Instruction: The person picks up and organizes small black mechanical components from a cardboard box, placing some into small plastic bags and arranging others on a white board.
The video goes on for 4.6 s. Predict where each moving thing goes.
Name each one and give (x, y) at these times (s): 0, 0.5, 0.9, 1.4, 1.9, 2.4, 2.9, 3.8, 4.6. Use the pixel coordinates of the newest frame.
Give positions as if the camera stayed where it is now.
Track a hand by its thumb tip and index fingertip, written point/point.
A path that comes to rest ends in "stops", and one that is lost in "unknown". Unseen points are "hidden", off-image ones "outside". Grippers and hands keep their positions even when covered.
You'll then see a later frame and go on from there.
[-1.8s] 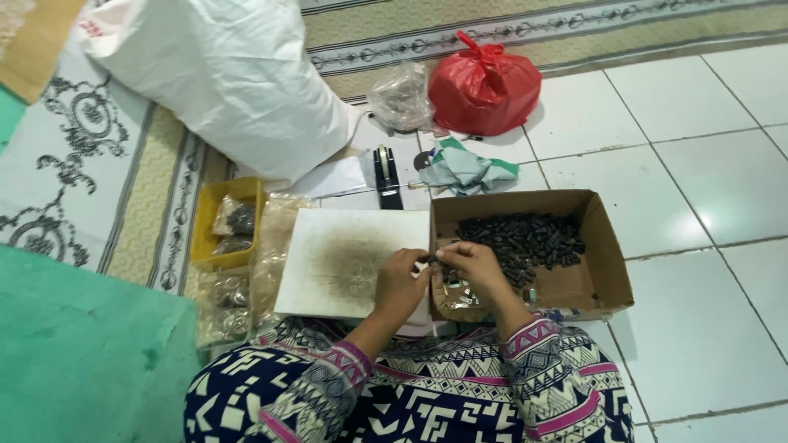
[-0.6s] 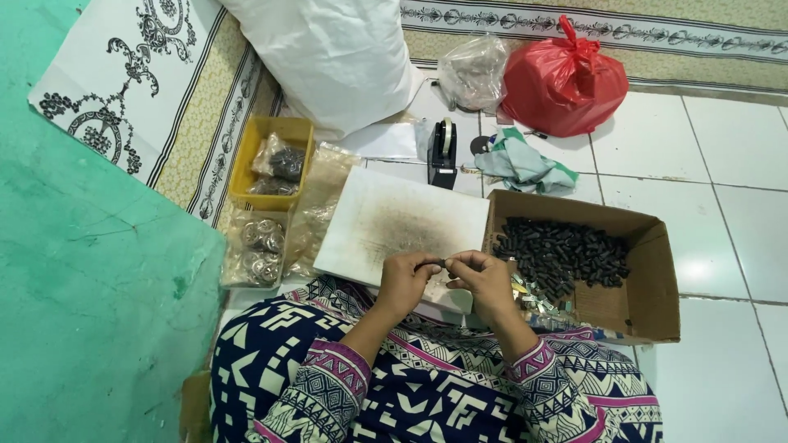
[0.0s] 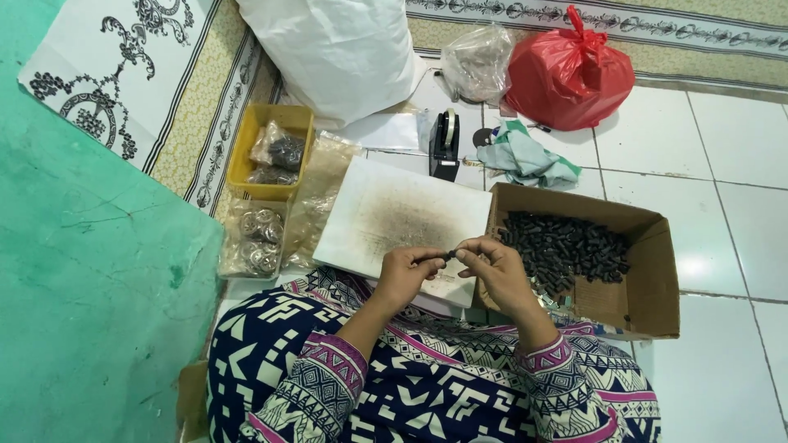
small black plastic component: (447, 256) (445, 260) (445, 266) (434, 244) (371, 224) (384, 233) stops
left hand: (439, 264)/(442, 253) (437, 266)/(441, 256) (440, 273)/(443, 262) (427, 253)/(426, 242) (367, 225)/(372, 209) (374, 227)/(379, 214) (422, 232)/(433, 216) (546, 267)/(550, 260) (564, 263)/(564, 255)
right hand: (457, 256)/(455, 251) (456, 261)/(452, 258) (456, 268)/(454, 264) (447, 253)/(447, 241) (387, 233)/(388, 228) (394, 237)/(395, 225) (532, 254)/(538, 252) (554, 274)/(558, 270) (567, 260)/(565, 264)

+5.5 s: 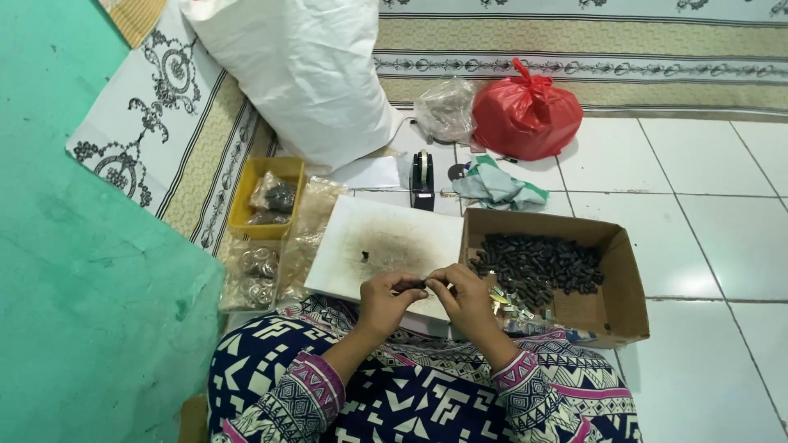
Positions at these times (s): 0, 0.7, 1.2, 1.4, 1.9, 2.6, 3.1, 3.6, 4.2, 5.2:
small black plastic component: (420, 284) (413, 283) (382, 243) (375, 234) (368, 243) (367, 247) stops
small black plastic component: hidden hidden hidden hidden hidden hidden hidden hidden (531, 260) (431, 297)
left hand: (425, 294)/(421, 282) (410, 290)/(408, 280) (375, 251)/(372, 236) (360, 244)/(361, 228) (352, 234)/(360, 227) (390, 239)/(398, 227) (523, 277)/(532, 270) (526, 293)/(532, 283) (528, 263)/(529, 258) (431, 309)/(428, 299)
right hand: (430, 280)/(429, 282) (415, 281)/(414, 277) (379, 245)/(381, 239) (373, 234)/(375, 228) (364, 243)/(364, 239) (410, 249)/(405, 240) (560, 277)/(562, 270) (543, 274)/(543, 272) (531, 264)/(532, 264) (440, 290)/(435, 288)

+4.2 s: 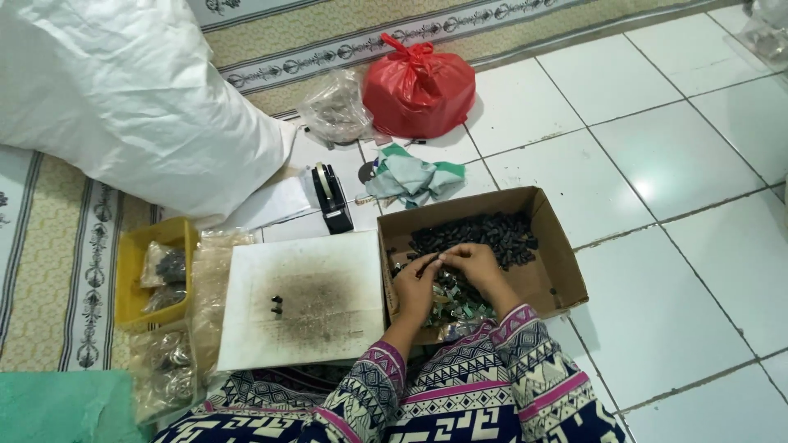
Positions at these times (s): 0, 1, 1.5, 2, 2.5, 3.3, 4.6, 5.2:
small black plastic component: (438, 257) (338, 341) (325, 339) (329, 345) (335, 341) (285, 306) (269, 296) (269, 296)
left hand: (435, 262)/(436, 256) (327, 368)/(322, 358) (312, 366)/(306, 354) (313, 370)/(309, 357) (315, 369)/(313, 354) (259, 333)/(251, 318) (238, 296)/(241, 280) (414, 301)/(416, 286)
right hand: (442, 259)/(445, 256) (331, 345)/(327, 342) (308, 352)/(310, 347) (315, 359)/(313, 357) (323, 357)/(321, 350) (259, 332)/(271, 315) (279, 299)/(271, 289) (467, 269)/(469, 259)

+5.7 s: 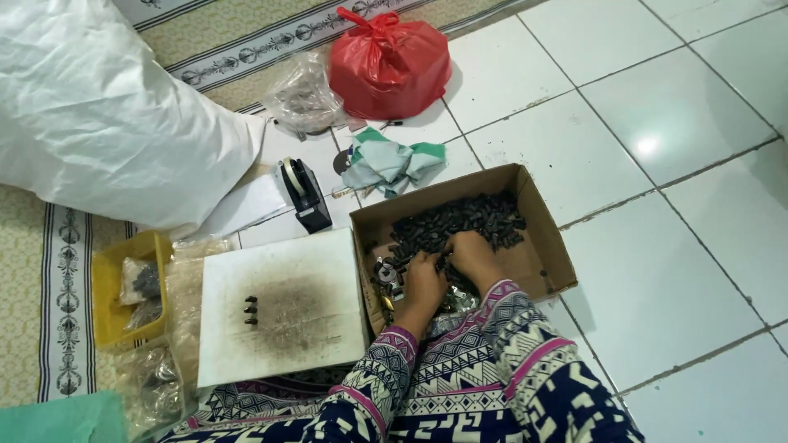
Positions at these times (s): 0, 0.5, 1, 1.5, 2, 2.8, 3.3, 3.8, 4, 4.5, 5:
small black plastic component: hidden hidden (385, 272) (307, 339) (301, 342) (277, 327) (270, 318) (271, 319) (268, 317) (266, 314) (264, 311)
left hand: (440, 273)/(438, 258) (436, 276)/(432, 260) (374, 298)/(371, 289) (279, 376)/(279, 359) (263, 378)/(260, 362) (238, 363)/(233, 348) (211, 355)/(209, 334) (216, 351)/(217, 330) (219, 346)/(219, 326) (253, 340)/(253, 324) (406, 301)/(409, 289)
right hand: (454, 256)/(451, 253) (452, 254)/(453, 256) (383, 290)/(386, 280) (288, 355)/(291, 343) (263, 372)/(262, 365) (237, 361)/(242, 343) (241, 340)/(240, 332) (238, 343)/(239, 334) (243, 340)/(240, 330) (298, 315)/(294, 304) (452, 271)/(455, 262)

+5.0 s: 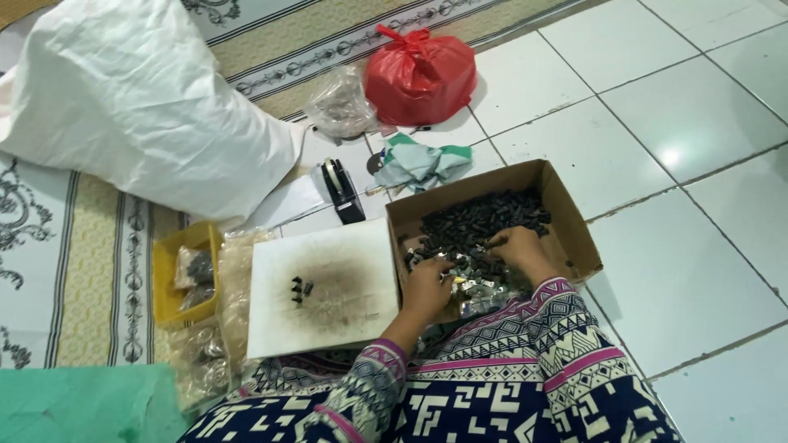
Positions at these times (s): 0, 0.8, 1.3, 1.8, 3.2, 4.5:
small black plastic component: hidden hidden (460, 241) (416, 271) (349, 334) (267, 278)
left hand: (448, 279)/(450, 268) (475, 254)/(472, 240) (465, 246)/(460, 240) (416, 280)/(415, 271) (342, 346)/(341, 335) (262, 280)/(263, 265)
right hand: (490, 254)/(492, 246) (494, 236)/(494, 245) (471, 245)/(472, 238) (422, 279)/(424, 271) (349, 342)/(349, 338) (292, 277)/(293, 267)

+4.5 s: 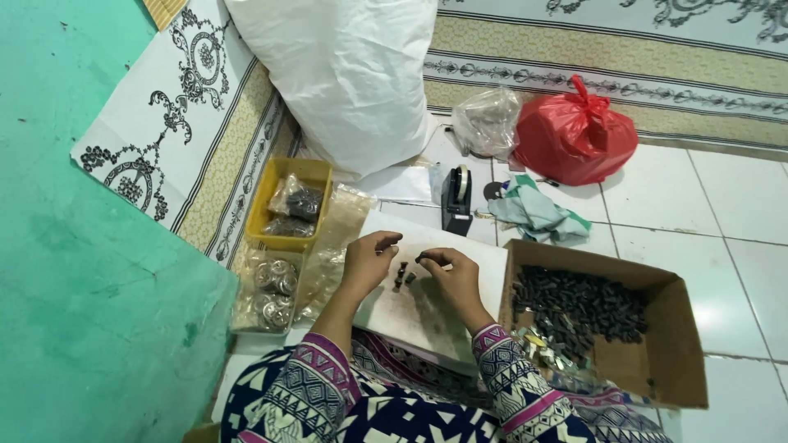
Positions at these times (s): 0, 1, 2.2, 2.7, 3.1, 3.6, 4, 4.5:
small black plastic component: (410, 279) (410, 279) (411, 249) stops
small black plastic component: (390, 250) (406, 258) stops
left hand: (395, 251)/(400, 237) (400, 254)/(406, 244) (396, 251)/(401, 234) (395, 248)/(402, 229) (510, 284)/(518, 271) (569, 336)/(575, 323) (568, 322)/(571, 318) (566, 303)/(562, 300)
right hand: (423, 264)/(426, 254) (424, 261)/(420, 253) (415, 255)/(408, 241) (442, 260)/(431, 241) (579, 299)/(580, 282) (590, 331)/(588, 321) (588, 324)/(584, 330) (569, 313)/(569, 308)

